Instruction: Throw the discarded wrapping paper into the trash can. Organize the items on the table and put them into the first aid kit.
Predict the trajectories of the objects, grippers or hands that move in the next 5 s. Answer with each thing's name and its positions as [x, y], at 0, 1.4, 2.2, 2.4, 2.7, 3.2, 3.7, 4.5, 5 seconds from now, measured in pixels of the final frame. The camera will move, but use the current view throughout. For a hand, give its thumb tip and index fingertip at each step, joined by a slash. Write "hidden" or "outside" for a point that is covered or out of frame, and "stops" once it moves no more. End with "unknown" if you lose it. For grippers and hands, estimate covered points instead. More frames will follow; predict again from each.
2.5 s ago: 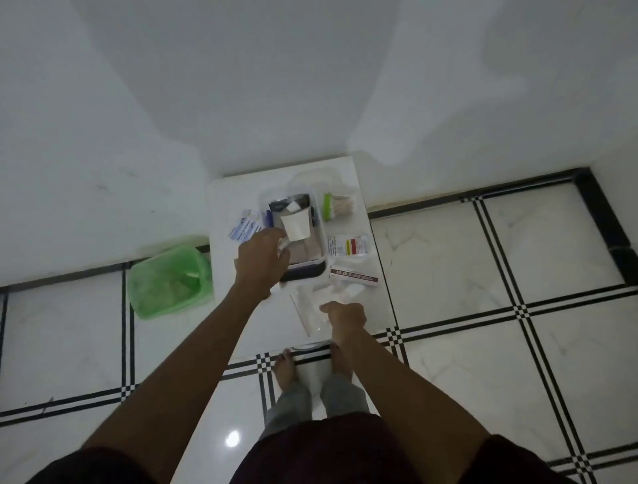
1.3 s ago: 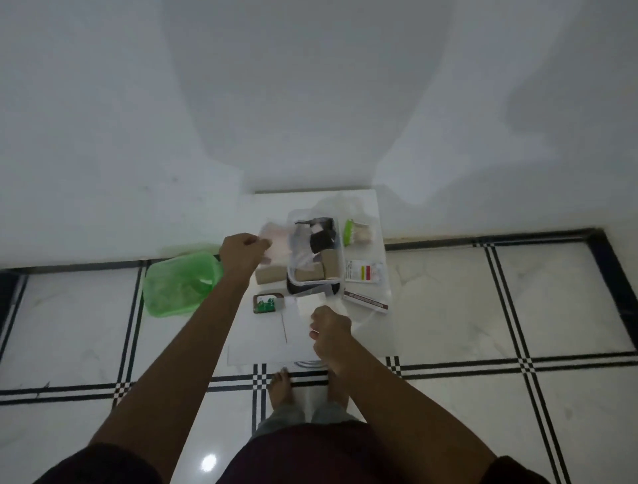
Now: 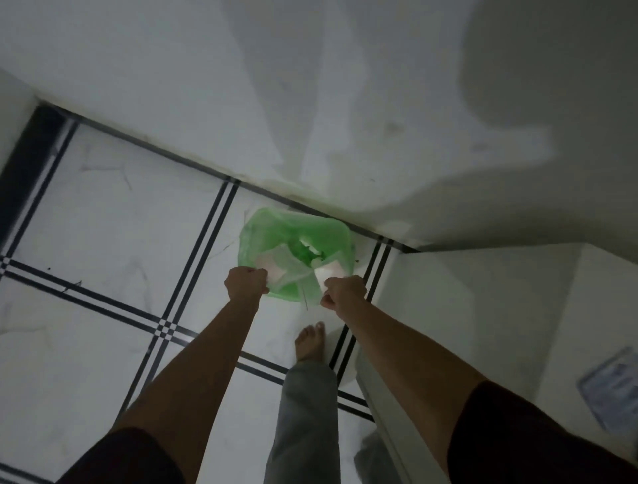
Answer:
left hand: [264, 275]/[266, 280] outside outside outside outside outside outside outside outside
right hand: [324, 287]/[334, 286] outside outside outside outside outside outside outside outside

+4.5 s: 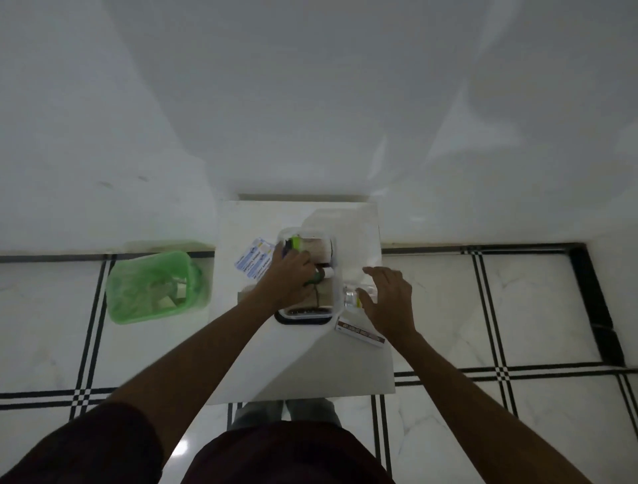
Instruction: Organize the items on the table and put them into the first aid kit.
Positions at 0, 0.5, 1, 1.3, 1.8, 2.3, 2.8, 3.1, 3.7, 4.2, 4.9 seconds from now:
long white and red ointment box: [360, 332] [353, 328] [361, 302] [324, 279] [291, 299] [305, 291] stops
tan bandage roll: [245, 296] [245, 296] [259, 299] [258, 298] [245, 301] [260, 286] [316, 300] [318, 304] [307, 300] stops
white sachet with red and yellow stripes: [357, 296] [357, 296] [357, 296] [357, 296] [357, 296] [357, 297] [358, 297] [354, 297] [357, 299] [360, 259] [310, 279]
blue and white adhesive bandage strips: [256, 258] [256, 258] [256, 258] [256, 258] [256, 258] [256, 258] [256, 258] [256, 258] [258, 257] [254, 254] [277, 258]
left hand: [304, 286]/[306, 278] [301, 279]/[302, 280] [252, 315]/[253, 292] [251, 317]/[251, 296] [245, 318]/[241, 298] [261, 301]/[256, 276] [308, 304]/[312, 283] [305, 305]/[308, 292] [264, 266]/[243, 253] [249, 262]/[244, 268] [266, 263]/[267, 257]
right hand: [358, 291]/[365, 272] [349, 336]/[355, 312] [361, 317]/[363, 297] [331, 290]/[325, 272] [303, 305]/[296, 293] [324, 284]/[319, 270] [367, 301]/[366, 286] [360, 305]/[359, 282] [362, 295]/[361, 289] [371, 264]/[370, 261] [317, 288]/[315, 288]

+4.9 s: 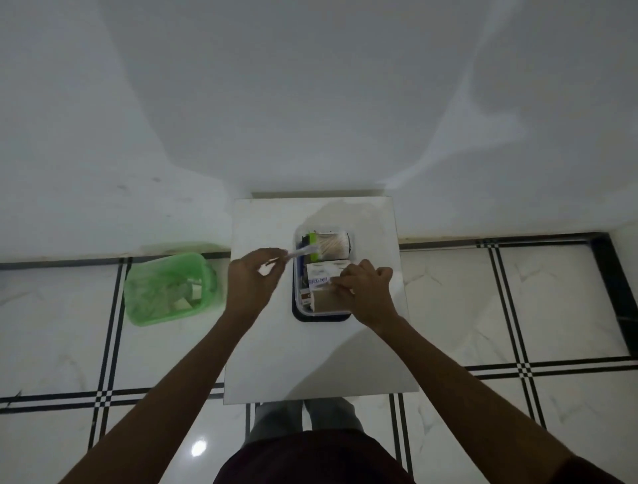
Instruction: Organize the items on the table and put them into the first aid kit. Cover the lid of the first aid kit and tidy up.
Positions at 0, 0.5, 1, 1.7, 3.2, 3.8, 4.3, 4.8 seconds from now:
blue and white adhesive bandage strips: [301, 252] [337, 273] [324, 269] [324, 269] hidden hidden hidden hidden
clear plastic first aid box: [325, 270] [325, 270] [328, 270] [306, 265] [296, 266] hidden hidden hidden
black lid with first aid label: [321, 317] [321, 317] [321, 317] [338, 280] [336, 266] [319, 261] stops
left hand: [285, 259]/[285, 253] [316, 294]/[318, 283] [303, 282]/[301, 257] [277, 283]/[289, 255] [309, 268]/[301, 271] [292, 280]/[286, 276] [292, 284]/[286, 286] [291, 284]/[285, 288]
right hand: [336, 283]/[334, 284] [360, 296]/[361, 292] [371, 277]/[365, 278] [351, 287]/[355, 299] [369, 280]/[371, 286] [348, 276]/[351, 277] [347, 277]/[351, 281] [347, 281]/[352, 286]

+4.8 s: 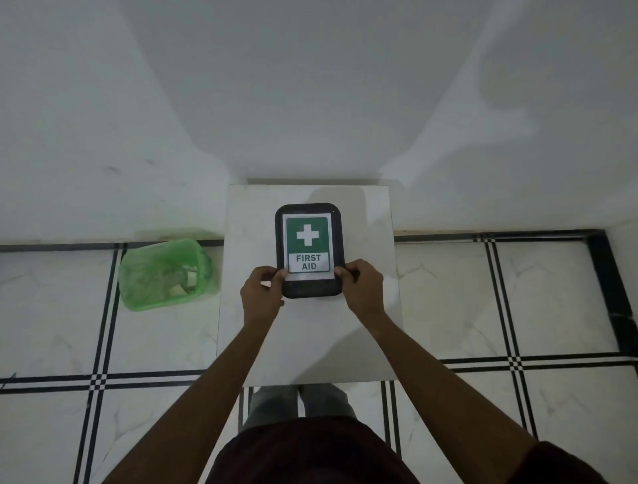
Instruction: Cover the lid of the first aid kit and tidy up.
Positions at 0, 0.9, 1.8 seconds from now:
left hand: [283, 270]/[277, 273] [293, 238]/[282, 209] [298, 250]/[288, 222]
right hand: [339, 268]/[344, 273] [327, 231]/[336, 204] [317, 251]/[331, 224]

